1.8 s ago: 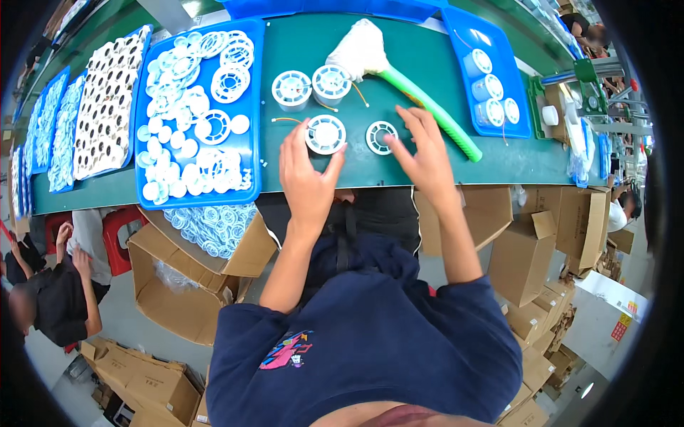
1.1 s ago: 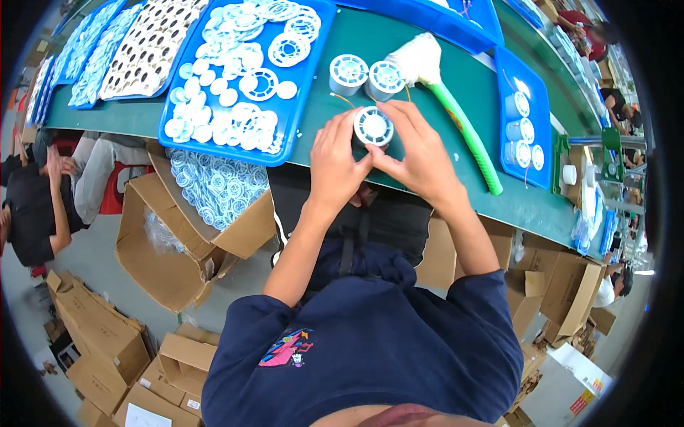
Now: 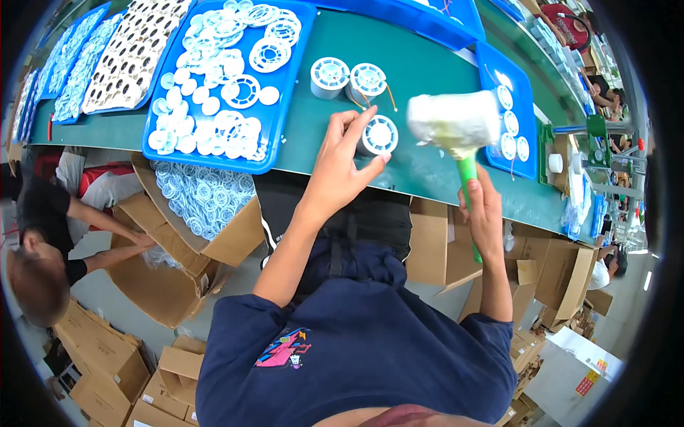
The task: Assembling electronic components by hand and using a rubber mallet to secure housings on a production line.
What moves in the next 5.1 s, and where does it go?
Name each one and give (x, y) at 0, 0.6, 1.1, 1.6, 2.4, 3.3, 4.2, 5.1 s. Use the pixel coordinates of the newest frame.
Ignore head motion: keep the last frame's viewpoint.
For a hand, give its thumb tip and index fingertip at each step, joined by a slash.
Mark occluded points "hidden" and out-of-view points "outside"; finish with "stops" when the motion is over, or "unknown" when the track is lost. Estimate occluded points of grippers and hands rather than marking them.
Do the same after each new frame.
green-handled mallet with white wrapped head: (461, 146) (417, 137) (441, 193) (475, 176) (450, 144) stops
pale blue cylindrical housing with wire: (376, 137) (380, 142) (379, 138) (463, 121) stops
pale blue cylindrical housing with wire: (329, 78) (329, 78) (329, 78) (329, 78) (338, 116) (333, 128) (345, 124) (343, 125)
white slotted ring cap: (378, 135) (382, 142) (382, 136) (465, 120) stops
left hand: (386, 159)/(374, 111) (382, 157)/(345, 99) (382, 158)/(363, 113) (405, 153)/(392, 113) (356, 135)/(323, 91) (353, 140)/(330, 108) (359, 142)/(335, 108) (355, 139)/(334, 108)
right hand: (466, 178)/(458, 161) (441, 170)/(438, 130) (445, 216)/(448, 196) (467, 207)/(474, 186) (351, 119)/(343, 98) (335, 132)/(329, 98) (355, 58)/(328, 58) (334, 123)/(330, 109)

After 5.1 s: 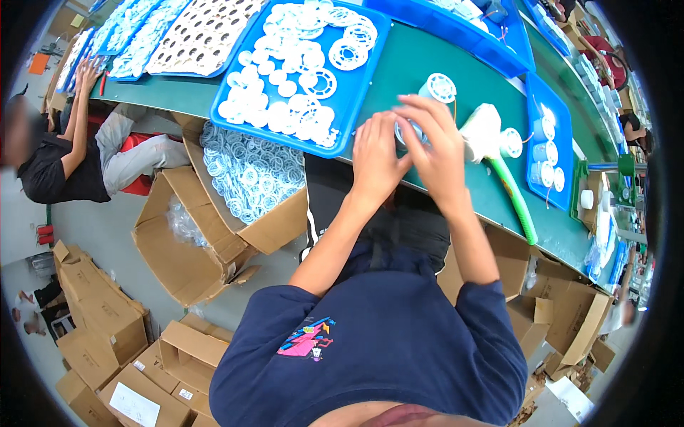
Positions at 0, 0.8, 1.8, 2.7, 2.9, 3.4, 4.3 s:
green-handled mallet with white wrapped head: (497, 165) (497, 165) (497, 165) (497, 165) (495, 163) (503, 135) (448, 173)
white slotted ring cap: hidden (449, 164) (428, 139) (418, 137) (417, 137) (417, 135) hidden
left hand: (413, 146)/(399, 115) (418, 154)/(394, 106) (407, 154)/(390, 112) (422, 157)/(402, 119) (426, 159)/(402, 121) (429, 157)/(401, 120) (411, 162)/(375, 120)
right hand: (401, 126)/(400, 113) (454, 176)/(444, 180) (408, 153)/(438, 122) (403, 147)/(431, 134) (484, 167)/(501, 155) (501, 143)/(494, 152) (440, 179)/(443, 148)

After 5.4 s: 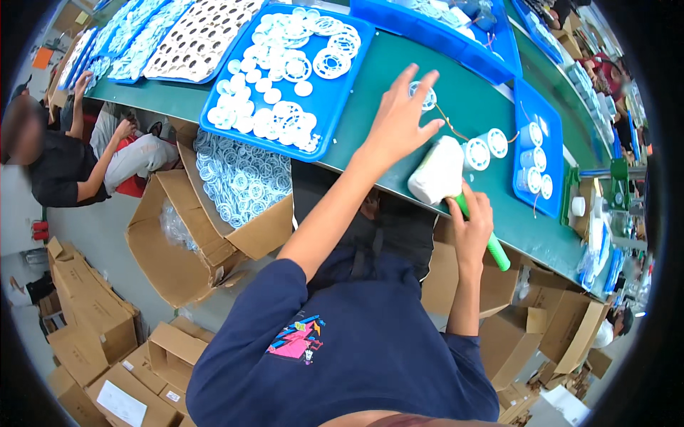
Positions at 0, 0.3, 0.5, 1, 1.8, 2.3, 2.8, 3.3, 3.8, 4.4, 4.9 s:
green-handled mallet with white wrapped head: (455, 196) (482, 186) (482, 185) (482, 185) (482, 185) (482, 185) (482, 185) (482, 185) (482, 185) (478, 184) (494, 138)
pale blue cylindrical housing with wire: (422, 97) (401, 114) (388, 131) (397, 137) (400, 140) (388, 135) (382, 135) (389, 136) stops
white slotted ring cap: hidden hidden hidden hidden (331, 64) (421, 154) (401, 124) (390, 133) stops
small white disc: hidden hidden hidden (377, 80) (401, 134) (391, 128) (388, 128) (390, 132) stops
left hand: (435, 114)/(435, 75) (409, 130)/(391, 92) (395, 148)/(376, 110) (409, 154)/(383, 110) (409, 154)/(388, 118) (401, 153)/(377, 115) (392, 151)/(373, 121) (395, 151)/(377, 121) (397, 150)/(378, 118) (408, 153)/(379, 118) (406, 152)/(382, 116)
right hand: (450, 202)/(463, 180) (476, 182)/(491, 166) (388, 127)/(373, 107) (381, 84)/(378, 74) (339, 75)/(335, 62) (412, 168)/(427, 145) (393, 143)/(416, 112) (384, 149)/(401, 122) (382, 147)/(403, 121) (471, 195)/(484, 177) (493, 154)/(493, 159)

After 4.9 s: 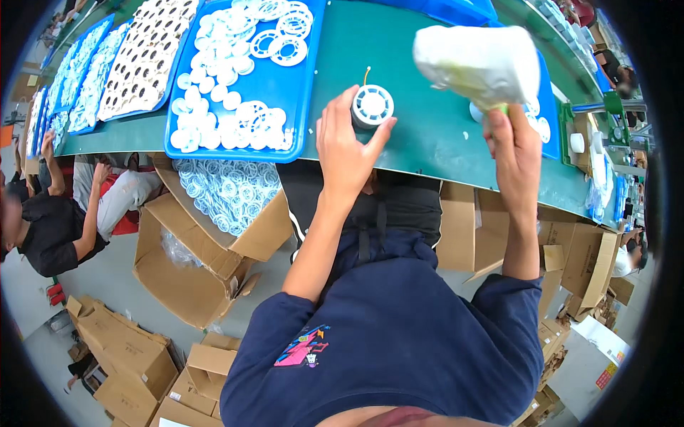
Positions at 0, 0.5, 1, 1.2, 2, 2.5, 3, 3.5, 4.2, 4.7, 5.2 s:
green-handled mallet with white wrapped head: (487, 94) (461, 82) (419, 38) (403, 61) (446, 114) (427, 96) (414, 113) stops
pale blue cylindrical housing with wire: (501, 92) (501, 92) (501, 92) (501, 92) (501, 92) (501, 92) (492, 77) (571, 85) (538, 109) (550, 116) hidden
pale blue cylindrical housing with wire: (494, 110) (494, 110) (494, 110) (494, 110) (494, 110) (494, 110) (530, 108) (560, 108) hidden hidden hidden
pale blue cylindrical housing with wire: (372, 107) (374, 108) (371, 109) (375, 108) (372, 109) (366, 114) (414, 110) (497, 66) (514, 97) (524, 104) hidden
white slotted ring cap: (373, 105) (376, 105) (375, 105) (377, 104) (374, 107) (368, 112) (415, 109) (498, 65) (514, 97) (525, 104) hidden
small white disc: (373, 104) (376, 105) (375, 105) (377, 104) (375, 106) (368, 112) (415, 109) (498, 65) hidden hidden hidden
left hand: (391, 123)/(357, 90) (391, 125)/(360, 90) (388, 126)/(346, 85) (390, 123)/(332, 79) (380, 131)/(343, 83) (378, 133)/(350, 93) (426, 131)/(409, 85) (502, 87)/(495, 50) (505, 111)/(514, 80) (509, 122)/(521, 90) (364, 133)/(361, 128)
right hand: (488, 111)/(488, 116) (461, 101)/(455, 96) (423, 56)/(427, 53) (400, 70)/(406, 44) (448, 137)/(451, 131) (416, 99)/(426, 78) (467, 78)/(490, 68) (553, 89)/(575, 79) (532, 116)/(538, 102) (561, 84)/(566, 76) outside

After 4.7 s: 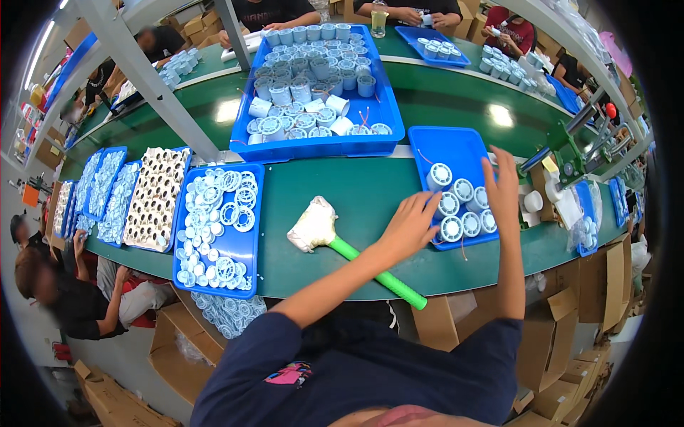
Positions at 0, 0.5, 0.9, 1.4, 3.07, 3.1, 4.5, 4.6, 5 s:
pale blue cylindrical housing with wire: hidden hidden hidden hidden hidden hidden (363, 177) (352, 178) (348, 179)
pale blue cylindrical housing with wire: hidden hidden hidden hidden hidden hidden (370, 200) (359, 202) (355, 204)
left hand: (436, 226)/(439, 192) (309, 268)/(305, 266) (312, 274)/(309, 270) (314, 272)/(310, 269) stops
right hand: (486, 161)/(492, 147) (311, 60)/(306, 51) (312, 65)/(306, 65) (315, 54)/(314, 54) (304, 100)/(306, 95) (308, 79)/(315, 74) (379, 192)/(371, 177) (369, 195)/(362, 180) (303, 102)/(301, 87)

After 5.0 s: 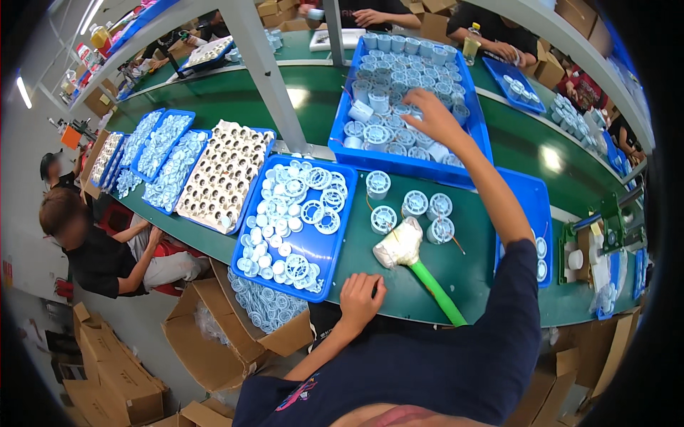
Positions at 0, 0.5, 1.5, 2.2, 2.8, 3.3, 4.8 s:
pale blue cylindrical housing with wire: hidden hidden hidden hidden hidden (354, 209) (376, 222)
pale blue cylindrical housing with wire: hidden hidden hidden hidden hidden (370, 237) (389, 263)
left hand: (380, 281)/(378, 280) (376, 282)/(375, 280) (379, 279)/(376, 279) (380, 284)/(377, 283) (393, 278)/(388, 277) (367, 278)/(356, 270) (388, 282)/(380, 256)
right hand: (405, 120)/(404, 104) (383, 92)/(372, 79) (443, 158)/(443, 147) (370, 88)/(360, 79) (411, 75)/(402, 64) (384, 227)/(371, 209) (309, 276)/(296, 266)

